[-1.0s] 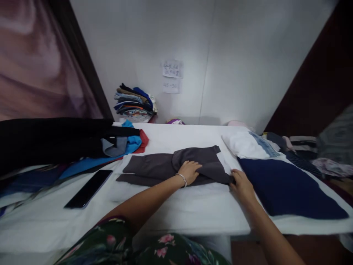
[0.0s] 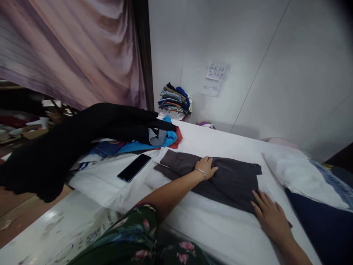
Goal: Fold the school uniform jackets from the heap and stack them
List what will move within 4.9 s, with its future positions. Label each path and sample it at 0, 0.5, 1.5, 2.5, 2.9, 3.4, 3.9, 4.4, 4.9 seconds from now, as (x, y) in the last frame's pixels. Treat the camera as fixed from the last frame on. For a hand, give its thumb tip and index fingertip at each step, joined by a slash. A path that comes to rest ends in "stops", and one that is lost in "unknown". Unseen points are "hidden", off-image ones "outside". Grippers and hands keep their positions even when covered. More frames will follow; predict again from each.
white jacket with dark grey sleeves: (212, 184) (215, 187) (216, 190) (210, 189) (211, 184) (206, 182) (202, 179) (204, 178) (200, 178)
left hand: (219, 169)/(215, 160) (208, 171)/(211, 167) (227, 176)/(220, 166) (202, 168)/(199, 158) (166, 163)/(160, 157) (182, 164)/(179, 155) (210, 162)/(208, 159) (213, 161)/(212, 158) (219, 173)/(216, 164)
right hand: (256, 205)/(254, 191) (255, 207)/(252, 194) (243, 173)/(242, 171) (233, 169)/(235, 161) (219, 177)/(219, 170) (204, 181)/(205, 170) (209, 180)/(213, 169) (225, 180)/(228, 170) (273, 194)/(271, 196)

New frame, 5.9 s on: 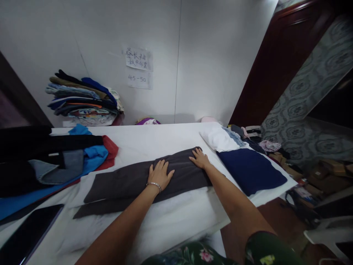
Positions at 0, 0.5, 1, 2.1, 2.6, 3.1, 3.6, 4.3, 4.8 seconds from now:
white jacket with dark grey sleeves: (160, 183) (161, 185) (165, 188) (162, 185) (160, 186) (160, 183) (156, 185) stops
left hand: (172, 170)/(168, 163) (173, 171)/(169, 163) (173, 174)/(168, 164) (95, 187)/(93, 193) (99, 191)/(85, 184) (165, 181)/(163, 171) (164, 181)/(162, 171) (164, 180)/(162, 173) (164, 180)/(162, 174)
right hand: (189, 157)/(192, 151) (188, 156)/(190, 151) (174, 167)/(174, 160) (157, 181)/(157, 170) (157, 181)/(158, 167) (191, 177)/(190, 165) (205, 174)/(204, 165) (167, 160)/(166, 154) (171, 155)/(170, 150)

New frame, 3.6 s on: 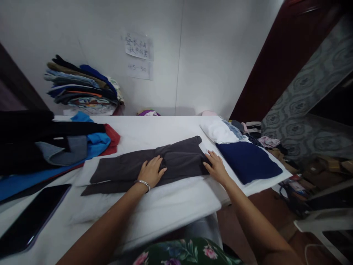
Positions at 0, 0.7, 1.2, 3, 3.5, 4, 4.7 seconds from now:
white jacket with dark grey sleeves: (157, 171) (157, 172) (156, 172) (168, 171) stops
left hand: (165, 168)/(163, 159) (165, 166)/(163, 161) (164, 167)/(162, 162) (99, 173)/(92, 180) (100, 174)/(96, 180) (103, 176)/(94, 181) (101, 171)/(104, 177)
right hand: (204, 163)/(203, 154) (167, 149)/(166, 144) (171, 145)/(171, 140) (161, 167)/(162, 156) (162, 167)/(163, 156) unknown

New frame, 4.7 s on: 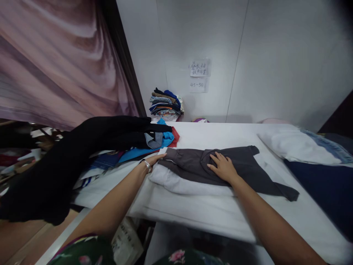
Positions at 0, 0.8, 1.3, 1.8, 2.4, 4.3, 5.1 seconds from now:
white jacket with dark grey sleeves: (212, 170) (213, 164) (225, 157) (241, 167) (245, 170) (221, 157) (218, 161)
left hand: (169, 154)/(169, 159) (197, 132)/(193, 129) (236, 128)/(231, 124) (277, 142)/(270, 142) (247, 163)/(243, 155) (208, 144)/(199, 140) (214, 163)/(211, 151)
right hand: (208, 165)/(210, 155) (208, 164)/(207, 157) (221, 159)/(218, 156) (281, 149)/(259, 150) (281, 159)/(276, 158) (241, 154)/(250, 152) (216, 147)/(219, 142)

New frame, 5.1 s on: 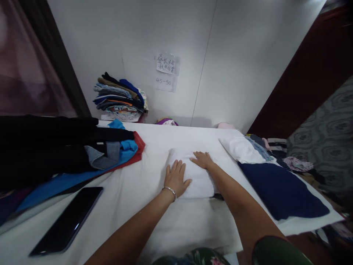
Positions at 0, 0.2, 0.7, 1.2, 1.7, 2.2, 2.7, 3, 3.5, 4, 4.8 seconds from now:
left hand: (190, 179)/(185, 164) (192, 179)/(186, 165) (190, 160)/(183, 154) (188, 159)/(181, 153) (187, 158)/(180, 151) (178, 164)/(170, 159) (178, 193)/(173, 166) (173, 195)/(174, 171) (163, 197)/(168, 178) (166, 198)/(171, 185) (163, 200)/(172, 193)
right hand: (189, 158)/(192, 151) (190, 160)/(192, 154) (196, 155)/(199, 152) (200, 154)/(200, 151) (210, 167)/(212, 161) (213, 168)/(213, 162) (221, 189)/(221, 172) (216, 198)/(213, 179) (219, 198)/(211, 182) (203, 171)/(198, 161) (173, 151)/(178, 154)

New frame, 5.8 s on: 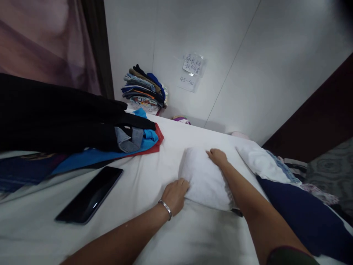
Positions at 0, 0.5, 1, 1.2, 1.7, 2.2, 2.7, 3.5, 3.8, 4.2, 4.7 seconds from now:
white jacket with dark grey sleeves: (206, 179) (206, 179) (206, 180) (208, 178) (210, 179) (211, 181) (211, 178) (205, 186) (202, 186) (200, 186) (201, 188)
left hand: (178, 196)/(187, 191) (179, 197)/(186, 191) (178, 196)/(185, 192) (178, 196)/(185, 192) (179, 195)/(184, 192) (187, 194)/(186, 190) (191, 167)/(185, 161) (191, 164)/(178, 157) (190, 149)/(187, 149) (186, 153)/(183, 155) (198, 159)/(192, 152)
right hand: (206, 149)/(209, 154) (204, 145)/(204, 143) (198, 154)/(197, 147) (211, 159)/(213, 154) (211, 160)/(210, 151) (201, 183)/(202, 165) (238, 177)/(240, 170) (230, 180)/(232, 169) (216, 167)/(218, 158) (212, 169)/(213, 162) (211, 164)/(213, 159)

